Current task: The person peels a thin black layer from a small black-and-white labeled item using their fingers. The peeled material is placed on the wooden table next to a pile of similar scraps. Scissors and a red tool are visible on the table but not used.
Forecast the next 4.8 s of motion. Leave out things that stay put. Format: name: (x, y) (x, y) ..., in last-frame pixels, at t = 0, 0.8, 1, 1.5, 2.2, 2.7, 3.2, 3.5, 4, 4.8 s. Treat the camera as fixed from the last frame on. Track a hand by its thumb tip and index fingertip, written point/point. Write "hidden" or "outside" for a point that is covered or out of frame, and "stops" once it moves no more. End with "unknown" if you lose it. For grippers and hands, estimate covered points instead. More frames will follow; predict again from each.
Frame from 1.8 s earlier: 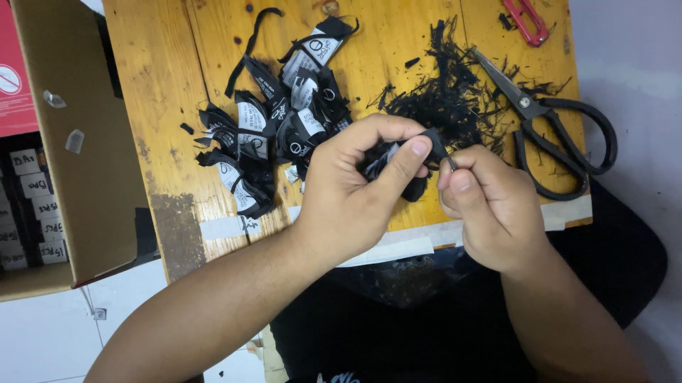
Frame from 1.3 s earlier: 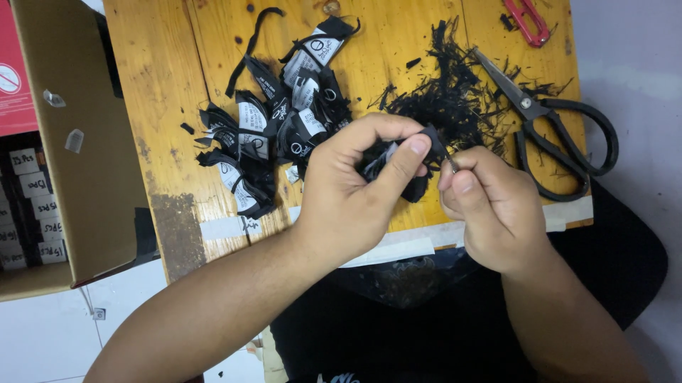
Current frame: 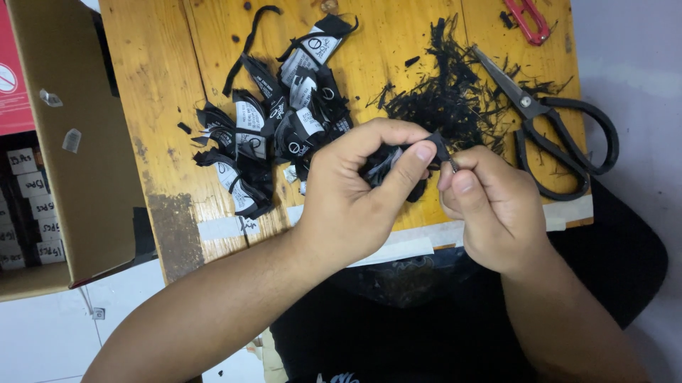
black fabric label piece with white print: (396, 162) (397, 162) (396, 162) (395, 164) (396, 164) (397, 166) (407, 168) (431, 181) (450, 179) (439, 172)
small dark metal thread snips: (453, 164) (452, 164) (452, 164) (453, 163) (453, 165) (456, 164) (488, 147) (485, 159) (489, 141) (481, 163)
left hand: (427, 150)/(429, 139) (428, 150)/(429, 139) (428, 150)/(427, 140) (431, 153)/(434, 145) (432, 154)/(435, 146) (435, 155)/(437, 147) (440, 166)/(439, 145) (446, 194)/(452, 135) (435, 209)/(448, 114) (441, 175)/(413, 123)
right hand: (460, 179)/(440, 191) (460, 179)/(440, 191) (461, 179)/(441, 191) (460, 179)/(444, 193) (461, 179)/(442, 193) (462, 180)/(446, 194) (479, 176)/(462, 162) (470, 191)/(454, 179) (468, 162)/(461, 153) (452, 175)/(455, 181)

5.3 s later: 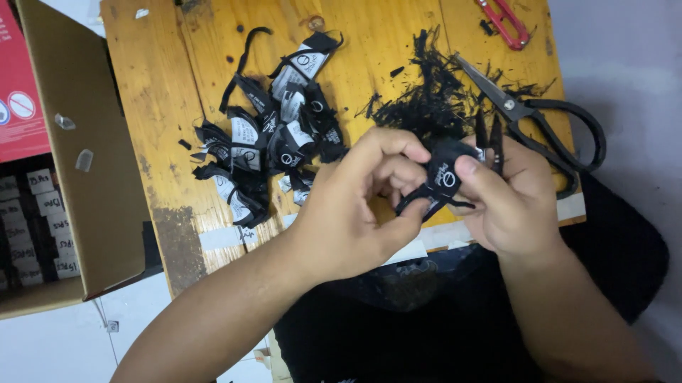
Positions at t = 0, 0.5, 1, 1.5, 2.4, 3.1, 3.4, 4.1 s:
black fabric label piece with white print: (443, 179) (419, 180) (411, 189) (406, 198) (379, 196) (370, 201) (373, 203) (379, 201)
small dark metal thread snips: (489, 149) (473, 151) (475, 147) (468, 157) (463, 168) (440, 196) (437, 197) (433, 200)
left hand: (430, 206)/(423, 159) (442, 192)/(419, 171) (424, 193)/(417, 183) (419, 207)/(415, 197) (390, 191)/(401, 185) (392, 197)/(399, 181) (398, 199)/(404, 186) (401, 200)/(408, 190)
right hand: (464, 161)/(472, 183) (437, 163)/(438, 162) (456, 165)/(441, 164) (445, 172)/(435, 164) (443, 172)/(441, 155) (448, 211)/(434, 213) (446, 210)/(434, 210) (443, 216)/(435, 212)

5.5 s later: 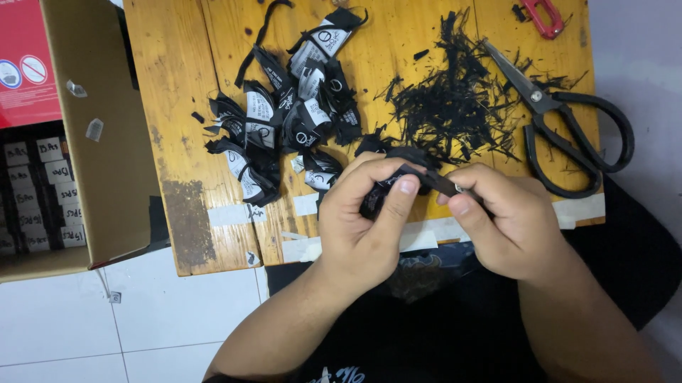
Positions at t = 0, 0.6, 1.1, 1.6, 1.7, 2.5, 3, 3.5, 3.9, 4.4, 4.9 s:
black fabric label piece with white print: (391, 181) (398, 184) (398, 181) (403, 183) (403, 183) (410, 183) (416, 188) (416, 189) (413, 192) (389, 169) (384, 171)
small dark metal thread snips: (444, 185) (445, 185) (445, 182) (445, 183) (445, 183) (498, 178) (502, 186) (505, 187) (504, 190) (458, 168) (446, 175)
left hand: (410, 180)/(421, 170) (418, 183)/(426, 173) (413, 180)/(430, 171) (418, 182)/(431, 174) (420, 181)/(433, 173) (430, 194)/(429, 194) (426, 192)/(421, 178) (425, 191)/(422, 173) (433, 192)/(430, 181) (402, 170)/(401, 164) (399, 172)/(404, 165)
right hand: (454, 201)/(445, 197) (454, 200)/(446, 197) (454, 198)/(443, 195) (453, 196)/(444, 201) (452, 196)/(445, 201) (454, 179)/(459, 172) (457, 179)/(462, 183) (453, 178)/(464, 184) (451, 187)/(460, 187) (469, 180)/(444, 177) (451, 191)/(436, 181)

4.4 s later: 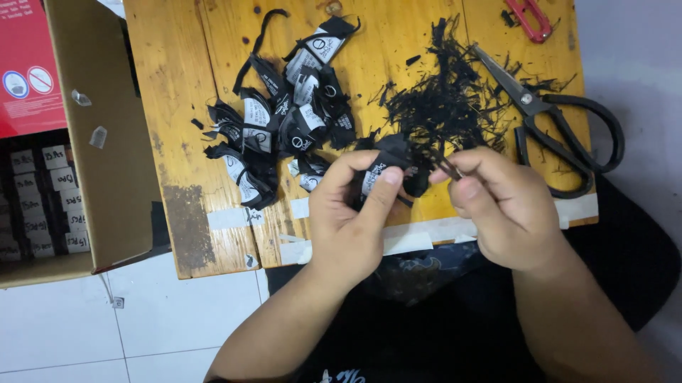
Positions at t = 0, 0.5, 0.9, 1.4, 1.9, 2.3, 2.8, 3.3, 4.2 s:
black fabric label piece with white print: (382, 171) (376, 173) (377, 180) (377, 181) (375, 181) (374, 181) (379, 184) stops
small dark metal thread snips: (450, 170) (438, 177) stops
left hand: (393, 172)/(393, 167) (391, 174)/(395, 167) (397, 177)/(399, 168) (397, 178)/(397, 170) (396, 176)/(396, 170) (395, 176)/(395, 170) (402, 179)/(405, 172) (399, 177)/(408, 171) (401, 177)/(415, 176)
right hand: (460, 181)/(437, 179) (442, 193)/(430, 182) stops

